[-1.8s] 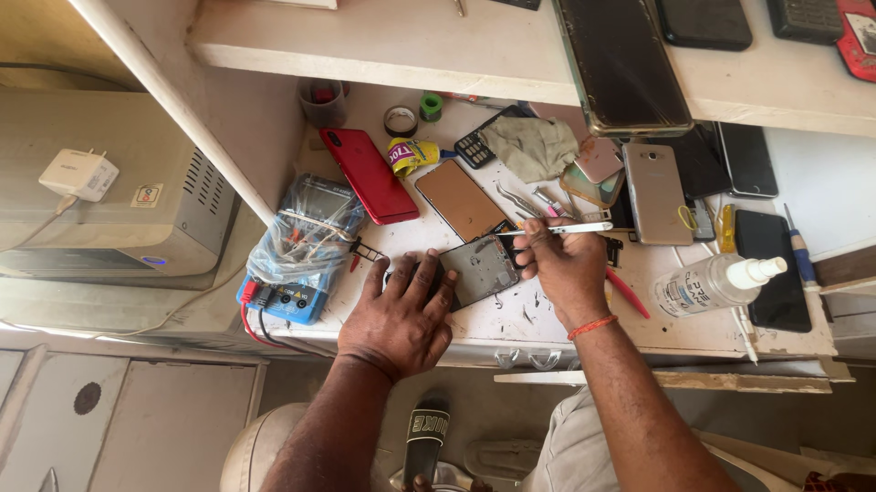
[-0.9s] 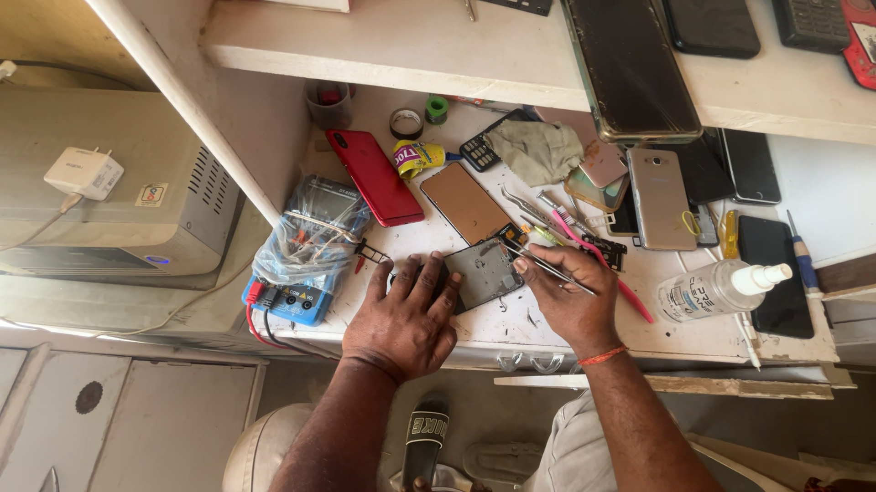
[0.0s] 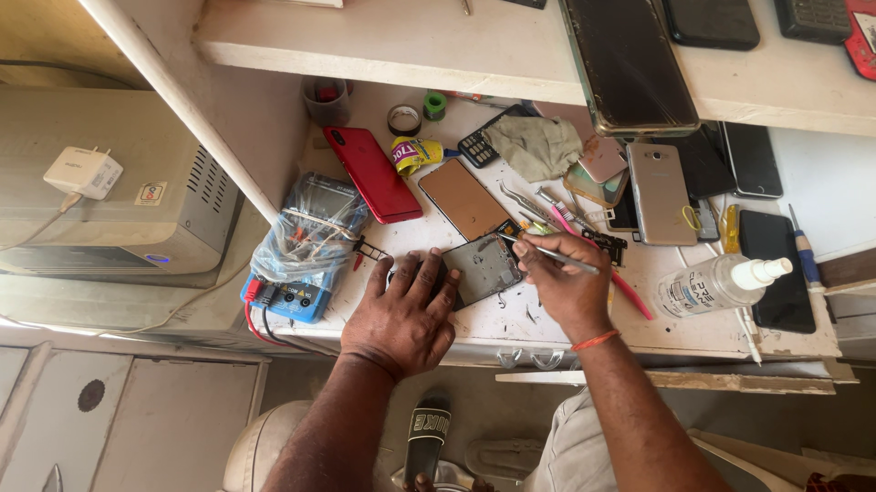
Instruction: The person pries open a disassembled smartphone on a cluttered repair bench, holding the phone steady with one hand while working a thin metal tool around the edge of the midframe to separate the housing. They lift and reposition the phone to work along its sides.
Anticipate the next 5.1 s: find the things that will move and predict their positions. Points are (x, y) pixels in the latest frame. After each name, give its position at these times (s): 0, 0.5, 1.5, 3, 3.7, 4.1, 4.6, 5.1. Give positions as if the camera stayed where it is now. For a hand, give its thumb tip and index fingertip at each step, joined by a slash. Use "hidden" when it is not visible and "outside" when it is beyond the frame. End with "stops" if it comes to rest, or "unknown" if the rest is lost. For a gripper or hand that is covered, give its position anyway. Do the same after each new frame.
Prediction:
thin metal blade tool: (550, 253) (552, 240) (499, 200) (375, 51) (302, 139) (163, 160) outside outside
disassembled smartphone with grey midframe: (464, 272) (466, 280) (396, 229) (162, 116) (195, 189) (14, 193) outside outside
left hand: (444, 322)/(448, 269) (451, 327)/(454, 278) (375, 282)/(380, 226) (106, 233)/(134, 106) (154, 288)/(171, 187) outside outside outside
right hand: (519, 248)/(521, 238) (526, 235)/(525, 238) (468, 191)/(471, 189) (304, 46)/(319, 35) (274, 130)/(276, 115) (179, 125)/(141, 90) outside outside

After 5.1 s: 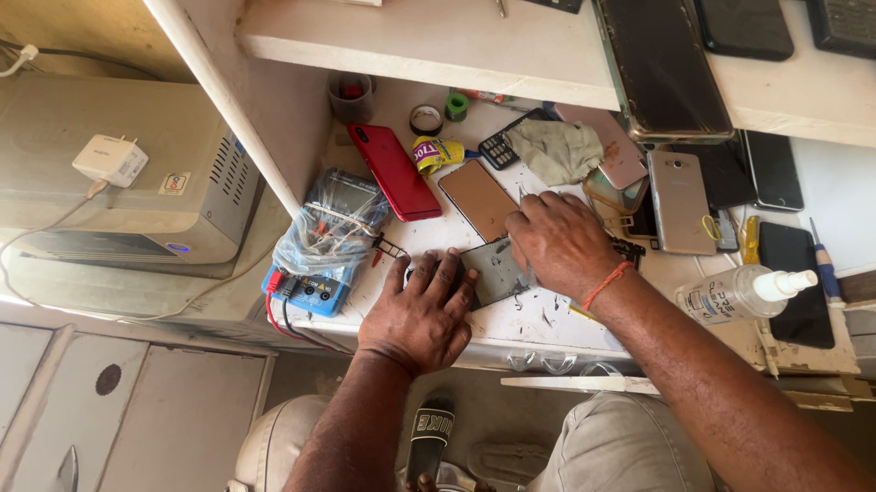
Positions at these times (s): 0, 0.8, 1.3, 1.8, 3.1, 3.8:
thin metal blade tool: (528, 257) (538, 260) (556, 276) (574, 293) (562, 253) (552, 261)
disassembled smartphone with grey midframe: (479, 275) (493, 287) (498, 292) (489, 298) (470, 281) (469, 279)
left hand: (463, 320)/(468, 270) (479, 328)/(481, 283) (486, 331)/(487, 288) (474, 343)/(475, 297) (453, 329)/(459, 278) (454, 323)/(457, 276)
right hand: (523, 246)/(525, 236) (530, 255)/(533, 253) (526, 261)/(524, 251) (551, 285)/(554, 273) (534, 247)/(538, 242) (525, 256)/(527, 247)

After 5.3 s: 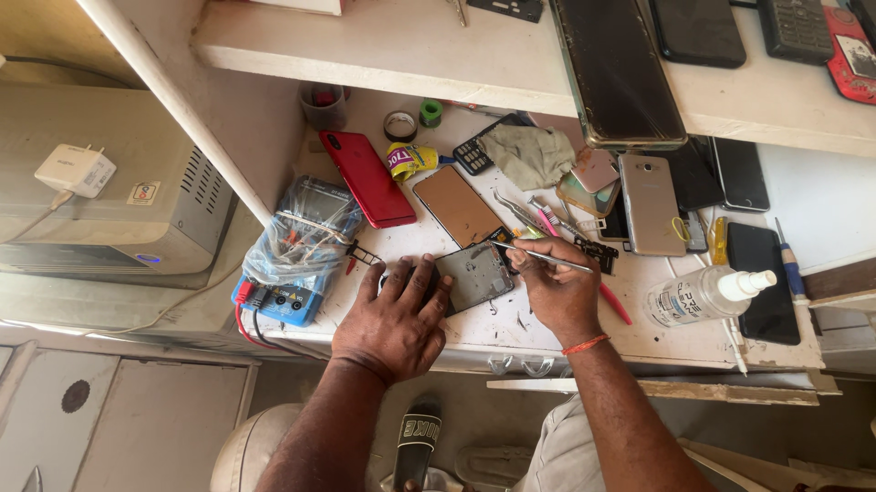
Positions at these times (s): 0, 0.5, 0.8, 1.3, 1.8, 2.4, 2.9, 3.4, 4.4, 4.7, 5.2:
thin metal blade tool: (543, 257) (545, 232) (546, 220) (539, 217) (536, 220) (521, 230) (491, 276) (561, 235) (543, 247) stops
disassembled smartphone with grey midframe: (456, 279) (454, 276) (449, 267) (443, 261) (445, 260) (443, 258) (446, 262) (452, 267) stops
left hand: (437, 326)/(443, 276) (435, 325)/(441, 272) (428, 317)/(436, 264) (424, 309)/(430, 257) (423, 310)/(429, 257) (422, 308)/(429, 255) (438, 331)/(431, 260) (445, 326)/(439, 264) (439, 316)/(441, 266) stops
right hand: (516, 253)/(517, 242) (519, 234)/(518, 230) (515, 223)/(513, 221) (507, 221)/(505, 221) (502, 227)/(498, 224) (501, 239)/(495, 235) (470, 296)/(474, 296) (527, 235)/(531, 224) (513, 241)/(515, 231) stops

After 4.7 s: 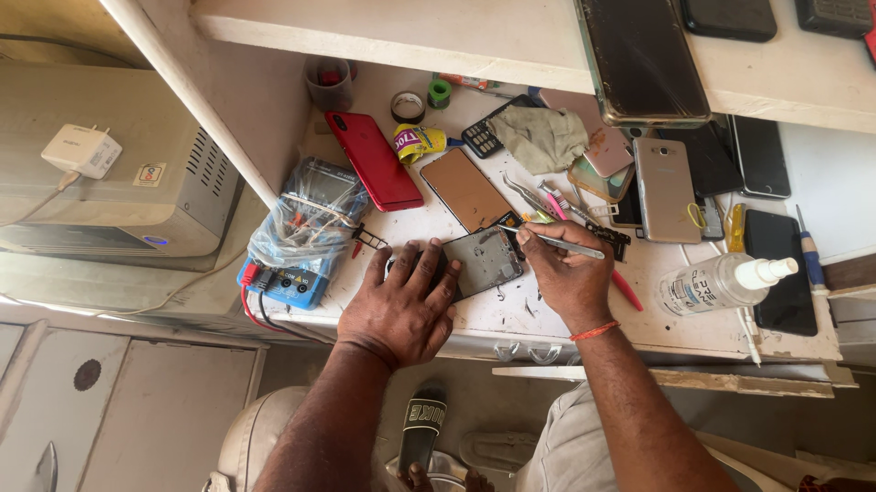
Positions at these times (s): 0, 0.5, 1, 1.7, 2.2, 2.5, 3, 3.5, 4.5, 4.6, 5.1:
thin metal blade tool: (553, 242) (554, 245) (545, 258) (535, 256) (533, 264) (533, 264) (528, 265) (534, 266) (519, 278) (522, 276) (512, 281)
right hand: (523, 236)/(525, 226) (524, 236)/(527, 227) (512, 245)/(520, 238) (509, 236)/(518, 234) (508, 242)/(516, 241) (510, 242)/(518, 241) (502, 244)/(512, 243) (510, 244)/(518, 245) (499, 256)/(508, 256) (499, 257)/(508, 257) (486, 262)/(496, 262)

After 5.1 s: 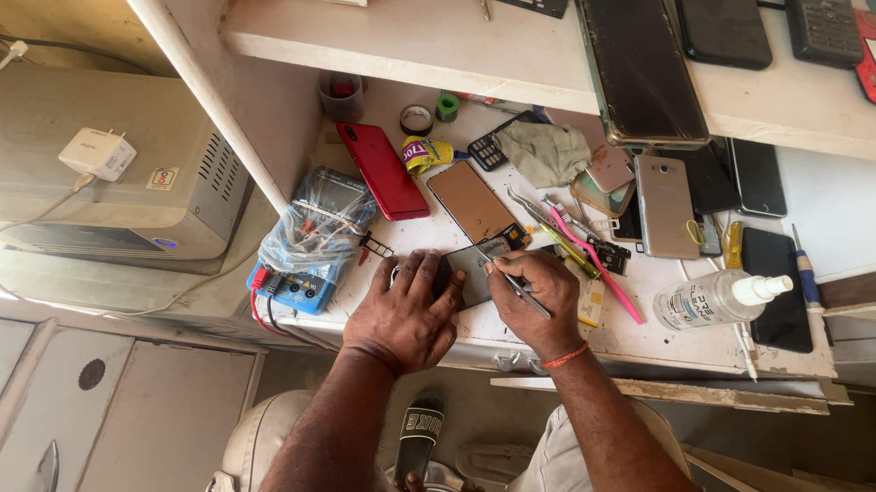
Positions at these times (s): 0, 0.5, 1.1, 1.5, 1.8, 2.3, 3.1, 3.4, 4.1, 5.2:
thin metal blade tool: (515, 284) (516, 281) (521, 278) (525, 275) (536, 271) (526, 267) (506, 272) (504, 276) (488, 280) (511, 276)
left hand: (451, 321)/(457, 272) (449, 320)/(455, 272) (444, 319)/(450, 271) (442, 317)/(447, 268) (439, 317)/(445, 267) (434, 313)/(440, 263) (433, 311)/(440, 261) (437, 313)/(443, 262) stops
right hand: (492, 266)/(501, 267) (492, 263)/(502, 262) (495, 258)/(505, 257) (502, 252)/(512, 253) (513, 247)/(521, 249) (503, 243)/(512, 243) (483, 251)/(493, 253) (479, 257)/(491, 259) (463, 265)/(473, 262) (486, 252)/(496, 252)

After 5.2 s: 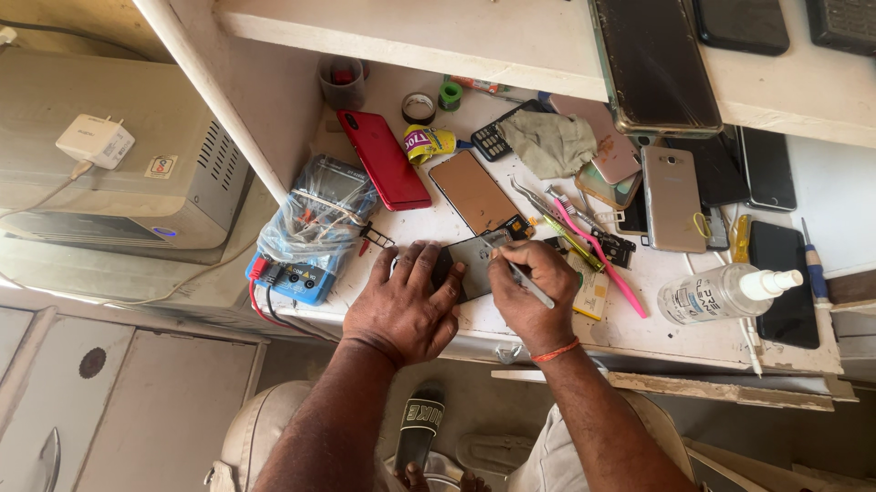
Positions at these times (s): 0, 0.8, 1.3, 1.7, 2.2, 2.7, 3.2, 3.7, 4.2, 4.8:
thin metal blade tool: (520, 275) (532, 270) (541, 268) (556, 267) (582, 277) (558, 288) (554, 285) (555, 282) (548, 280) (559, 273)
right hand: (496, 251)/(506, 252) (512, 247)/(520, 250) (523, 243)/(529, 247) (530, 250)/(537, 254) (550, 257)/(559, 248) (538, 272)/(543, 261) (532, 267)/(538, 261) (529, 264)/(538, 256) (522, 260)/(530, 257) (530, 254)/(540, 246)

